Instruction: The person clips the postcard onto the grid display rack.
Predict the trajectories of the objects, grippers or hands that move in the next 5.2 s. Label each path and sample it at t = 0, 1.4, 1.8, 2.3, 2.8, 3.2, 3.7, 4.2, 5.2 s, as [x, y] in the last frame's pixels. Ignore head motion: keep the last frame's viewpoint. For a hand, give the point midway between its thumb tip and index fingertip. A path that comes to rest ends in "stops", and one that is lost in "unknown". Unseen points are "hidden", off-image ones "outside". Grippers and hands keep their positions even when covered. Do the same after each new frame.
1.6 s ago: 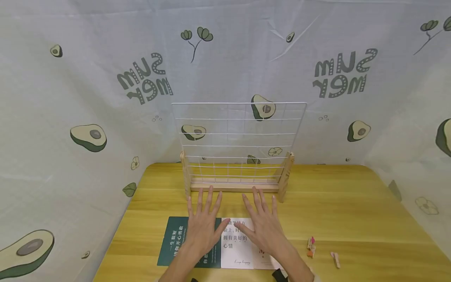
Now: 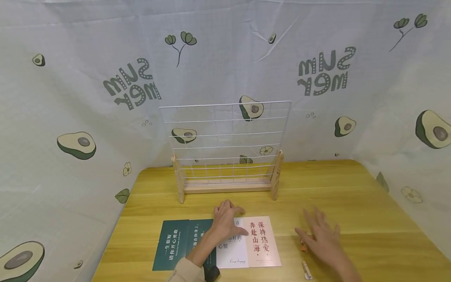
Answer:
wooden clip with light pink heart: [327, 253] [327, 253] [330, 254] [329, 251] [323, 247] [324, 248] [326, 239] [327, 237] [320, 232]
right hand: [309, 221] [340, 243] [339, 247] [339, 243] [334, 242] [332, 241] [338, 235] [340, 237] [334, 236]

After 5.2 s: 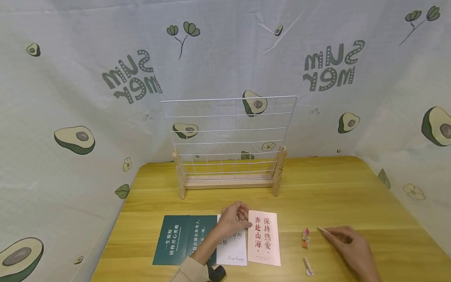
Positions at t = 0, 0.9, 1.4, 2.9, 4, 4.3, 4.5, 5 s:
pink postcard with red text: [264, 237] [253, 226] [243, 224] [202, 191] [189, 137] [190, 134] stops
wooden clip with light pink heart: [322, 230] [320, 223] [312, 222] [274, 182] [266, 179] [264, 178] [257, 168] [229, 137]
left hand: [260, 219] [247, 206] [237, 205] [192, 175] [178, 120] [179, 116] stops
right hand: [336, 234] [330, 223] [324, 222] [286, 185] [278, 182] [274, 179] [269, 168] [242, 138]

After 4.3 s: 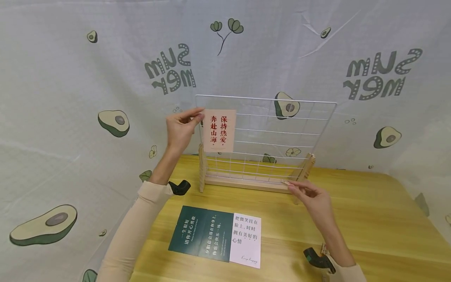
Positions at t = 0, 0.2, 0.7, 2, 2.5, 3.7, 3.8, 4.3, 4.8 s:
wooden clip with light pink heart: [288, 184] [283, 173] [259, 137] [239, 113] stops
left hand: [211, 111] [212, 110] [212, 109] [211, 108] [211, 107] [208, 114] [211, 122] [233, 169] [245, 209]
right hand: [300, 187] [295, 175] [272, 141] [250, 112] [248, 111] [252, 116] [255, 121] [277, 161] [301, 202]

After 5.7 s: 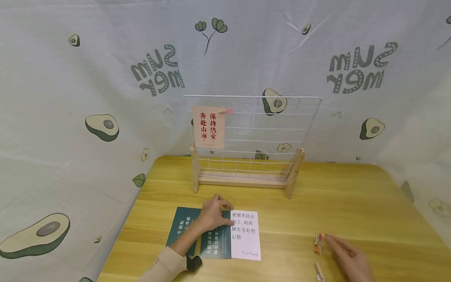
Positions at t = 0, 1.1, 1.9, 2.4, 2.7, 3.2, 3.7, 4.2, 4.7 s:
wooden clip with orange decoration: [317, 248] [315, 247] [319, 248] [317, 242] [313, 242] [311, 238] [304, 237] stops
left hand: [242, 219] [252, 222] [251, 220] [250, 216] stops
right hand: [337, 239] [325, 240] [332, 249] [328, 249] [324, 249] [323, 244] [317, 242] stops

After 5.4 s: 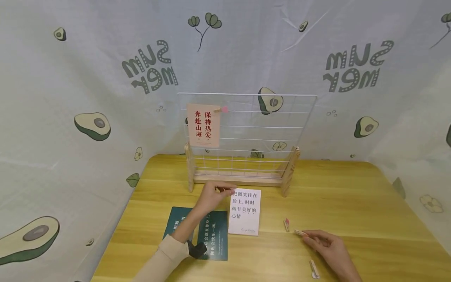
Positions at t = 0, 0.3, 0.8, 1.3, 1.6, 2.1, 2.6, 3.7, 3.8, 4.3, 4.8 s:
white postcard with dark text: [245, 211] [249, 187] [260, 159] [267, 140] [269, 134] [273, 130] stops
wooden clip with orange decoration: [300, 233] [299, 232] [301, 232] [302, 232] [302, 231] [302, 231] [305, 173] [302, 109] [301, 110] [296, 110] [295, 110]
left hand: [244, 191] [250, 167] [261, 139] [268, 118] [271, 113] [276, 108] stops
right hand: [314, 237] [314, 235] [315, 236] [315, 236] [315, 236] [313, 234] [319, 177] [320, 110] [320, 111] [315, 109] [314, 110]

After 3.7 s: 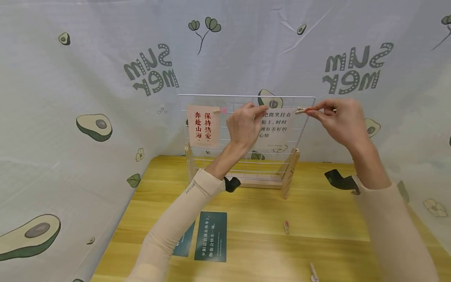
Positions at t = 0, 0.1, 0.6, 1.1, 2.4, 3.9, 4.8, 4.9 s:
dark green postcard with long lines of text: [212, 237] [212, 237] [212, 237] [212, 237] [212, 237] [218, 234] [220, 232] [222, 233]
wooden clip with bright pink decoration: [287, 227] [287, 227] [287, 227] [287, 227] [287, 227] [281, 228] [277, 220] [277, 219]
left hand: [276, 107] [276, 107] [275, 106] [275, 107] [257, 144] [222, 219] [223, 245] [223, 244]
right hand: [319, 112] [318, 113] [314, 111] [312, 111] [306, 154] [294, 227] [288, 221] [287, 221]

